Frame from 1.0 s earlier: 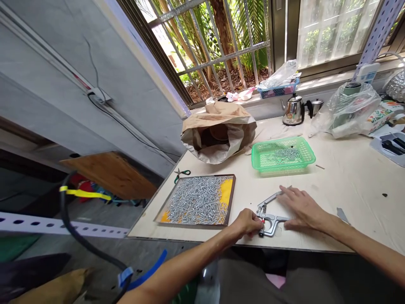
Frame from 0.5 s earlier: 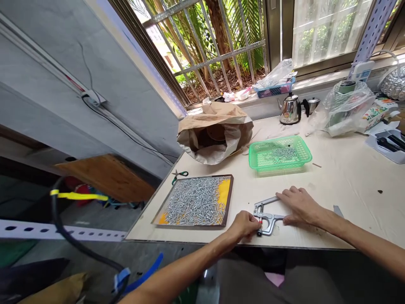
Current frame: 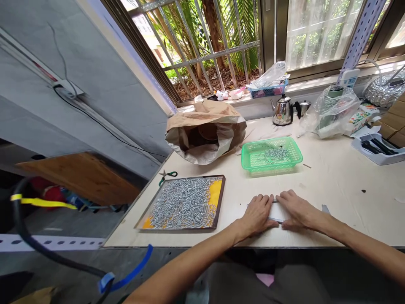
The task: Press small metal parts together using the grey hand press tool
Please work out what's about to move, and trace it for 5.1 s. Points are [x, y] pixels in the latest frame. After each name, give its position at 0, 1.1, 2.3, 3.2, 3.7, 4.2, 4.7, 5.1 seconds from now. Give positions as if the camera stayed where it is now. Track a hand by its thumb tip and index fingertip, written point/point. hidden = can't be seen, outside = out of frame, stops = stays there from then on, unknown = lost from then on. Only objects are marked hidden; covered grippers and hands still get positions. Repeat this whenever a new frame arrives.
grey hand press tool: [273, 213] [258, 213] [260, 210] [262, 213] [262, 218] [262, 218] [270, 217] [276, 214]
small metal pin: hidden hidden hidden [252, 216] [252, 225] [251, 227] hidden hidden
left hand: [277, 224]/[274, 198] [290, 233]/[294, 231] [215, 195]/[218, 200] [252, 218]/[251, 222] [254, 228]/[249, 230] [255, 227]/[249, 232] [270, 227]/[270, 207] [276, 223]/[275, 208]

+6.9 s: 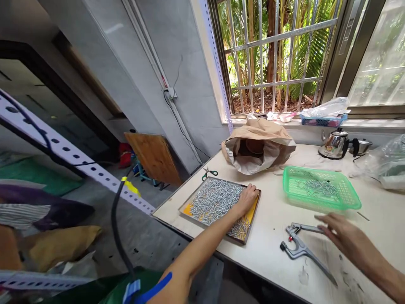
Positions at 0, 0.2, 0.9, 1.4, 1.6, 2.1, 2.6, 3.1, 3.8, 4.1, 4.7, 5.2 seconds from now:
grey hand press tool: [300, 243] [302, 245] [305, 252] [302, 256] [303, 257] [302, 256] [316, 261] [315, 257] [293, 249] [298, 253] [298, 251] [304, 256]
small metal pin: hidden hidden [287, 245] [288, 258] [288, 260] [287, 259] hidden hidden hidden hidden hidden hidden
left hand: [256, 192]/[257, 196] [254, 192]/[256, 196] [292, 246]/[286, 249] [290, 259]/[288, 261] [289, 263]/[288, 264] [292, 262]/[286, 266] [316, 278]/[321, 248] [316, 264]/[317, 256] [298, 272]/[304, 274] [249, 209]/[248, 214] [244, 217]/[244, 222] [291, 252]/[286, 253]
right hand: [319, 221]/[312, 215] [313, 256]/[308, 250] [328, 263]/[319, 273] [319, 262]/[316, 270] [314, 266]/[313, 263] [316, 266]/[308, 230] [324, 277]/[314, 245] [326, 267]/[322, 252] [282, 245]/[285, 253] [288, 217]/[284, 220] [308, 259]/[306, 265] [329, 266]/[317, 273]

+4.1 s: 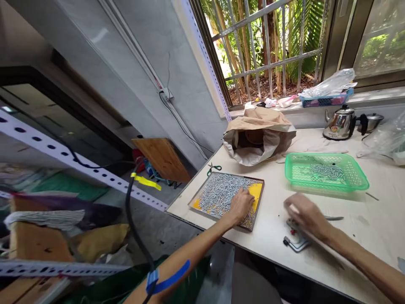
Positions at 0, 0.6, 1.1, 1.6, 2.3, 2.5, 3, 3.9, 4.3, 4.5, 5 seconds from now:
grey hand press tool: [302, 236] [302, 234] [308, 238] [308, 238] [309, 241] [309, 240] [320, 242] [305, 232] [302, 235] [306, 231] [306, 231]
small metal pin: hidden hidden [292, 236] [295, 242] [295, 244] [295, 244] hidden hidden hidden hidden hidden
left hand: [253, 198]/[252, 202] [249, 206]/[249, 210] [295, 235]/[291, 236] [300, 244]/[295, 247] [300, 248]/[295, 250] [299, 247]/[294, 249] [320, 255]/[325, 228] [330, 257]/[335, 253] [343, 283]/[346, 281] [291, 241]/[295, 242] [256, 182]/[255, 184]
right hand: [290, 203]/[287, 206] [313, 241]/[312, 246] [334, 247]/[322, 253] [328, 245]/[322, 254] [321, 254]/[313, 219] [321, 249]/[313, 214] [327, 257]/[317, 220] [338, 228]/[335, 225] [299, 221]/[299, 226] [286, 224]/[286, 228] [320, 182]/[315, 182]

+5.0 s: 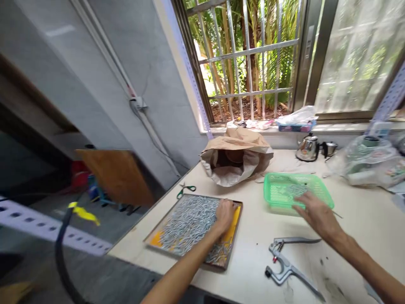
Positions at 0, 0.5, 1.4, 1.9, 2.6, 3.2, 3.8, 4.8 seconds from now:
grey hand press tool: [286, 262] [290, 267] [289, 268] [289, 270] [300, 270] [303, 272] [285, 277] [281, 267]
small metal pin: hidden [246, 213] [275, 273] [275, 277] hidden hidden hidden hidden
left hand: [235, 204]/[234, 207] [245, 213]/[246, 215] [273, 276]/[273, 282] [275, 279]/[273, 282] [299, 287]/[302, 250] [306, 279]/[306, 273] outside [248, 237]/[250, 239]
right hand: [297, 204]/[293, 204] [305, 273]/[303, 279] [312, 278]/[304, 285] [302, 283]/[293, 237] [316, 295]/[303, 249] [317, 284]/[312, 267] [275, 261]/[275, 266] [296, 280]/[294, 285]

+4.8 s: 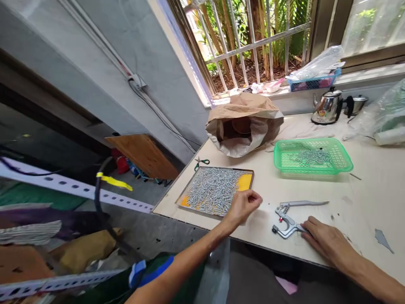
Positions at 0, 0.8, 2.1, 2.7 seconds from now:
grey hand press tool: [290, 221] [293, 226] [308, 225] [291, 220]
small metal pin: [261, 200] [281, 231] hidden hidden
left hand: [259, 199]/[261, 201] [279, 232]/[279, 235] [312, 228]/[308, 228] [322, 246]/[326, 242]
right hand: [305, 231]/[303, 234] [309, 233]/[307, 238] [319, 227]/[321, 233] [297, 208]/[294, 210]

